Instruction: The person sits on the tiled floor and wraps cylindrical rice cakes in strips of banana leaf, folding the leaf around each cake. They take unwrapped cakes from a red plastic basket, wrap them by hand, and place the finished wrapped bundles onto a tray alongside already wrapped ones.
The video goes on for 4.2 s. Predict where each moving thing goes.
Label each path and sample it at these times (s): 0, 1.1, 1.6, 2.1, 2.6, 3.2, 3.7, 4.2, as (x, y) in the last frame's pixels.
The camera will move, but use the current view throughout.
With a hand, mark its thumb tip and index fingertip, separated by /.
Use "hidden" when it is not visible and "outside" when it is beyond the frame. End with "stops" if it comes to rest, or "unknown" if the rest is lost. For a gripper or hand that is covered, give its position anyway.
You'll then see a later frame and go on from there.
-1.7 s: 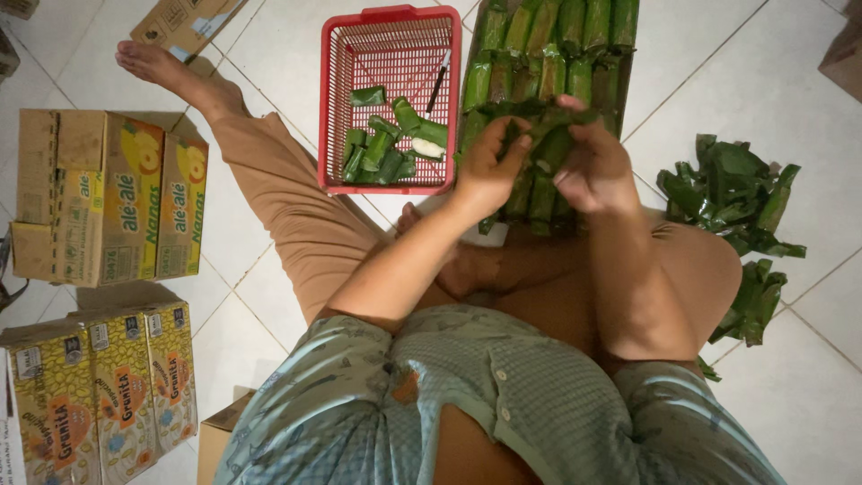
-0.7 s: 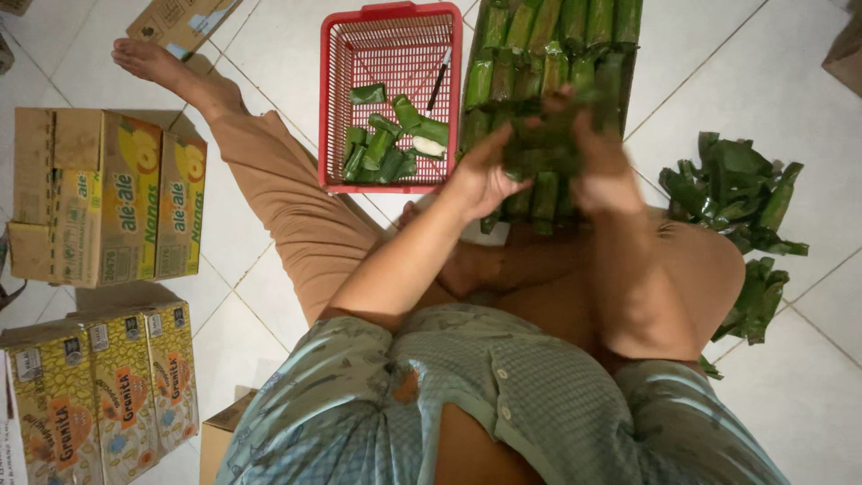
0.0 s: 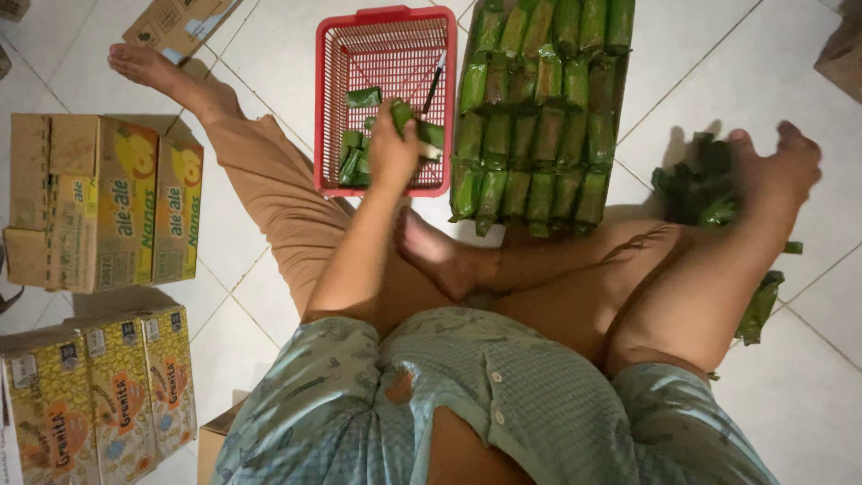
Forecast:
leaf-wrapped rice cake: (401, 116) (399, 143) stops
leaf-wrapped rice cake: (567, 26) (568, 3) (560, 134) (542, 155) (554, 188) (507, 141) (531, 131) (530, 128)
banana leaf strip: hidden hidden hidden hidden hidden (512, 145) (549, 123) (555, 128)
left hand: (411, 119)/(387, 90) (583, 12)/outside (551, 162)/(563, 105) (546, 165)/(551, 146) (535, 183)/(557, 162) (492, 104)/(512, 95) (542, 141)/(528, 96) (549, 139)/(536, 89)
right hand: (734, 137)/(787, 123) (590, 118)/(620, 82) (572, 126)/(572, 123) (549, 157)/(548, 145) (579, 186)/(567, 178) (525, 158)/(531, 128) (566, 132)/(561, 134) (570, 125)/(565, 134)

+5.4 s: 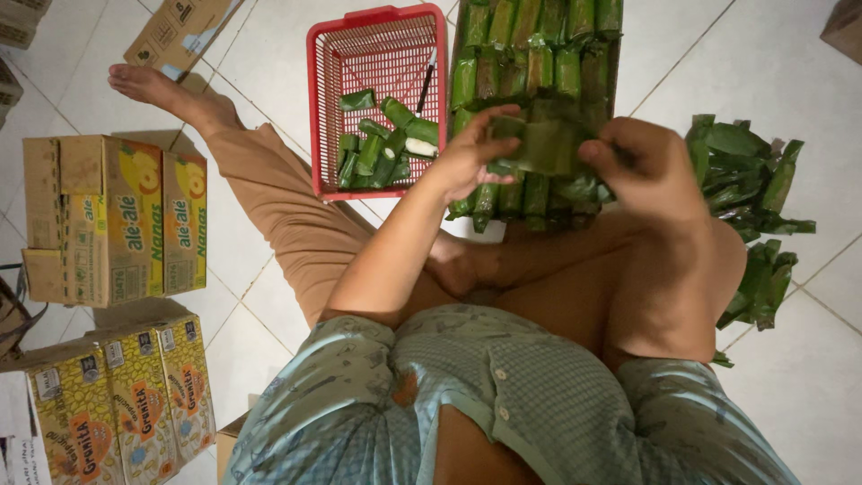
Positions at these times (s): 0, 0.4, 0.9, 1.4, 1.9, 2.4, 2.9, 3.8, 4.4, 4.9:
leaf-wrapped rice cake: (506, 141) (510, 146) (470, 138) (359, 103) (363, 115) stops
leaf-wrapped rice cake: (580, 16) (580, 16) (580, 16) (580, 16) (580, 16) outside (581, 126) (500, 197) (498, 198) (518, 186)
banana leaf strip: (555, 143) (578, 142) (707, 96) (742, 160) hidden hidden hidden hidden hidden hidden
left hand: (516, 147)/(515, 111) (519, 148)/(516, 118) (479, 134)/(478, 105) (372, 109)/(352, 93) (479, 23)/outside outside (581, 146)/(578, 101) (507, 196)/(515, 172) (494, 205)/(506, 184) (506, 175)/(510, 148)
right hand: (592, 150)/(597, 148) (627, 140)/(637, 147) (799, 129)/(800, 133) (800, 127)/(843, 117) (740, 123)/(773, 105) (707, 107)/(735, 81) (603, 106)/(608, 98) (520, 192)/(522, 178) (492, 215)/(496, 199) (565, 127)/(551, 138)

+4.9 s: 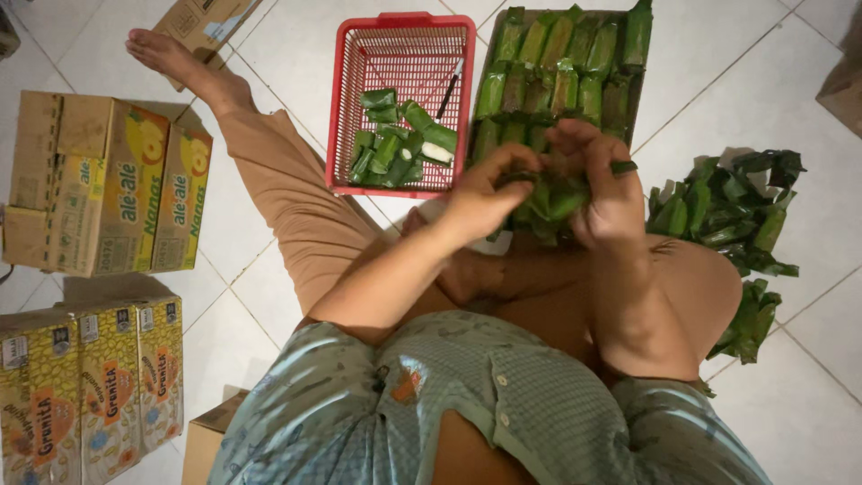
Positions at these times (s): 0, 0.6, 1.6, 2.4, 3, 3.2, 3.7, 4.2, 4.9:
leaf-wrapped rice cake: (550, 197) (554, 188) (536, 150) (523, 148) (369, 133) (363, 160) stops
leaf-wrapped rice cake: (637, 36) (637, 36) (637, 36) (637, 36) (637, 36) (637, 36) (641, 31) (599, 155) (497, 228)
banana leaf strip: (566, 182) (577, 161) (553, 140) (569, 149) (744, 193) hidden hidden hidden hidden
left hand: (532, 187)/(539, 161) (563, 212)/(563, 172) (550, 171)/(549, 145) (507, 153)/(519, 116) (424, 99)/(389, 76) (606, 36)/(594, 3) (662, 47)/outside (601, 159)/(593, 139) (498, 226)/(498, 210)
right hand: (600, 146)/(584, 155) (603, 155)/(594, 125) (574, 160)/(565, 151) (602, 128)/(591, 138) (753, 188)/(797, 184) (677, 150)/(718, 128) (681, 119)/(708, 93) (614, 136)/(615, 140) (511, 235)/(500, 223)

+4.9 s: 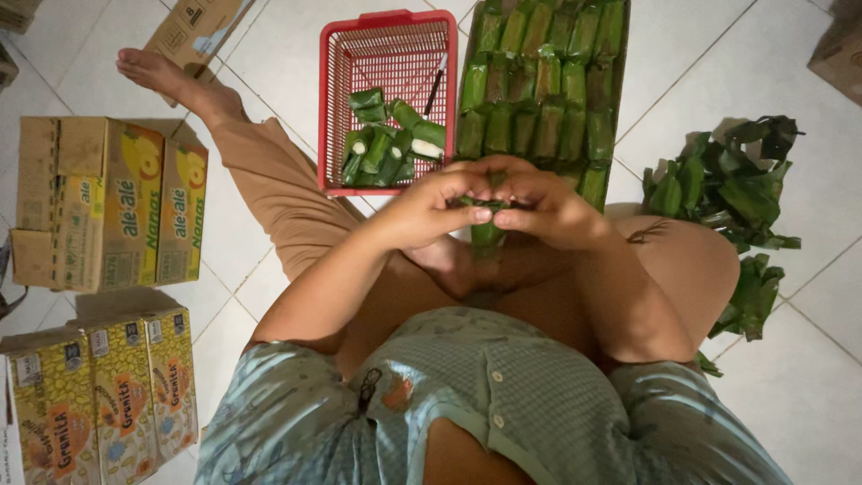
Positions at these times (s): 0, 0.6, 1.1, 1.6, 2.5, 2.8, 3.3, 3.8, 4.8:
leaf-wrapped rice cake: (486, 218) (475, 172) (487, 171) (492, 177) (348, 126) stops
leaf-wrapped rice cake: (601, 137) (601, 137) (601, 137) (601, 137) (601, 137) (601, 132) (589, 135) (519, 166) (490, 172)
banana leaf strip: hidden hidden (499, 155) (513, 139) (746, 181) (746, 181) (746, 181) (746, 181) hidden
left hand: (486, 216)/(486, 200) (447, 139)/(454, 124) (498, 166)/(476, 138) (491, 160)/(487, 142) (516, 138)/(512, 99) (536, 159)/(537, 123) (590, 143)/(583, 114) (520, 171)/(514, 165) (479, 175)/(473, 163)
right hand: (498, 224)/(487, 212) (500, 171)/(502, 152) (514, 157)/(519, 150) (497, 168)/(511, 139) (620, 128)/(635, 104) (597, 134)/(606, 112) (600, 127)/(604, 121) (522, 187)/(524, 156) (527, 146)/(531, 133)

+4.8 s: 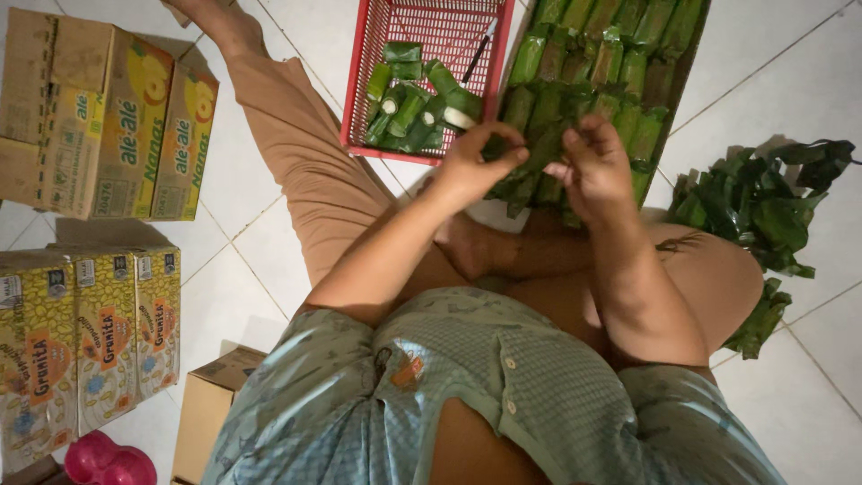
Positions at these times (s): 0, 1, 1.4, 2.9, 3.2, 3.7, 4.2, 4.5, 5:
leaf-wrapped rice cake: (536, 156) (524, 158) (536, 148) (412, 92) hidden hidden hidden hidden hidden
leaf-wrapped rice cake: hidden (654, 133) (654, 133) (654, 133) (656, 123) (650, 105) (657, 127) (631, 135) (622, 130)
banana leaf strip: (550, 145) (522, 180) (559, 151) (819, 172) stops
left hand: (518, 157)/(512, 144) (537, 157)/(516, 109) (517, 148)/(525, 114) (426, 80)/(404, 43) (590, 114)/(601, 82) (613, 116)/(620, 89) (619, 144)/(618, 136) (592, 147)/(597, 130) (588, 133)/(590, 113)
right hand: (572, 134)/(579, 121) (547, 149)/(539, 137) (589, 124)/(588, 122) (633, 143)/(659, 136) (638, 125)/(654, 109) (638, 105)/(641, 102) (627, 131)/(632, 117) (603, 148)/(605, 132) (638, 122)/(647, 111)

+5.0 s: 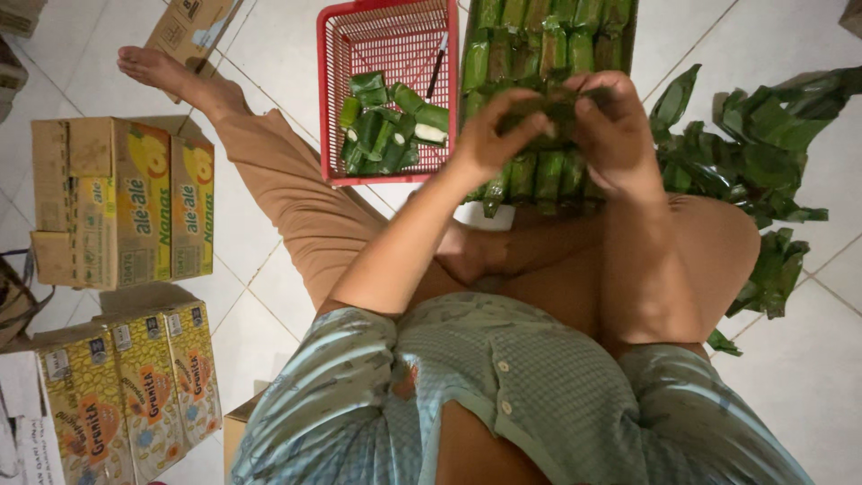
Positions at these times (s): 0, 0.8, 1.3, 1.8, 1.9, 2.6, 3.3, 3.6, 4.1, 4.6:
leaf-wrapped rice cake: (545, 116) (501, 130) (388, 124) (380, 139) stops
leaf-wrapped rice cake: (580, 53) (580, 53) (580, 53) (576, 62) (579, 69) (577, 103) (516, 110) (550, 129) (547, 127) (543, 145)
banana leaf strip: (572, 108) (743, 94) (768, 123) stops
banana leaf strip: hidden hidden hidden hidden hidden (587, 97) (600, 104) (587, 101) (576, 107) (559, 126)
left hand: (538, 122)/(538, 103) (502, 115)/(500, 85) (440, 99)/(415, 70) (569, 80)/(567, 64) (576, 78)/(575, 60) (572, 121)/(579, 91) (519, 122)/(503, 66) (563, 150)/(553, 108) (557, 147)/(557, 86) (546, 125)/(545, 103)
right hand: (585, 102)/(590, 90) (811, 67)/(841, 63) (643, 109)/(647, 83) (610, 102)/(619, 80) (602, 99)/(612, 78) (598, 100)/(581, 88) (651, 84)/(634, 78) (621, 97)/(616, 94) (556, 126)/(580, 94) (562, 124)/(557, 115)

